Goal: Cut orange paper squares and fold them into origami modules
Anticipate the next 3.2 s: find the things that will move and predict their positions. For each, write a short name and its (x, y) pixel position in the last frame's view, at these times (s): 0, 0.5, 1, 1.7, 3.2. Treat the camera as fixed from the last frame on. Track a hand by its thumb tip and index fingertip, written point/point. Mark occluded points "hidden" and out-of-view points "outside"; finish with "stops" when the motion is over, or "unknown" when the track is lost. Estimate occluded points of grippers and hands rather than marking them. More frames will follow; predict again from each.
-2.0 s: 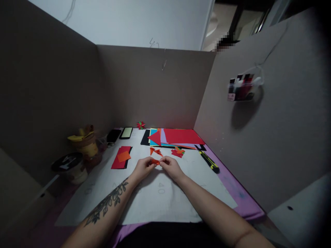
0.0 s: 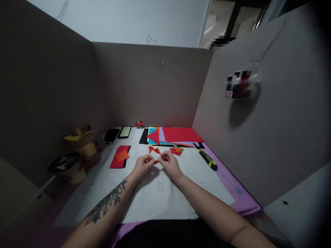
left hand: (155, 160)/(154, 163) (155, 160)/(155, 162) (152, 159)/(153, 152) (156, 161)/(156, 161) (156, 160)/(154, 161)
right hand: (160, 159)/(162, 156) (159, 161)/(158, 163) (159, 161)/(157, 158) (161, 161)/(162, 158) (158, 159)/(159, 159)

